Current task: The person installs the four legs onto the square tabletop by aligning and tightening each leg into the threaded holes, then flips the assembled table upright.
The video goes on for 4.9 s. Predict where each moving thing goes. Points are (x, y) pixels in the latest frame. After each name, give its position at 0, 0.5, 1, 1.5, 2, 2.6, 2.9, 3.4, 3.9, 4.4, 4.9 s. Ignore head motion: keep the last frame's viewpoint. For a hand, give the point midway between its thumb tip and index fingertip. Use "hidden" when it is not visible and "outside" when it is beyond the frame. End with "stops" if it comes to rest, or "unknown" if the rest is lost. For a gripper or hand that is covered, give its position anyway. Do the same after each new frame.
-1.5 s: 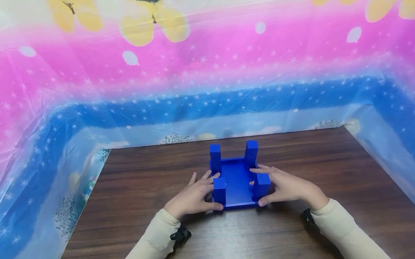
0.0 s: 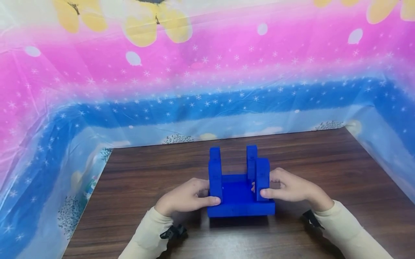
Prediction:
small blue square table with four legs: (238, 190) (241, 192) (237, 189) (236, 186) (237, 185) (236, 185) (236, 186) (237, 184) (238, 179) (238, 182) (238, 177)
left hand: (218, 193) (218, 182) (212, 172) (209, 169) (199, 171) (210, 194) (209, 198) (208, 198) (208, 190) (203, 189) (203, 180)
right hand: (253, 191) (260, 176) (250, 166) (254, 163) (258, 169) (255, 195) (249, 195) (248, 194) (252, 188) (259, 187) (258, 173)

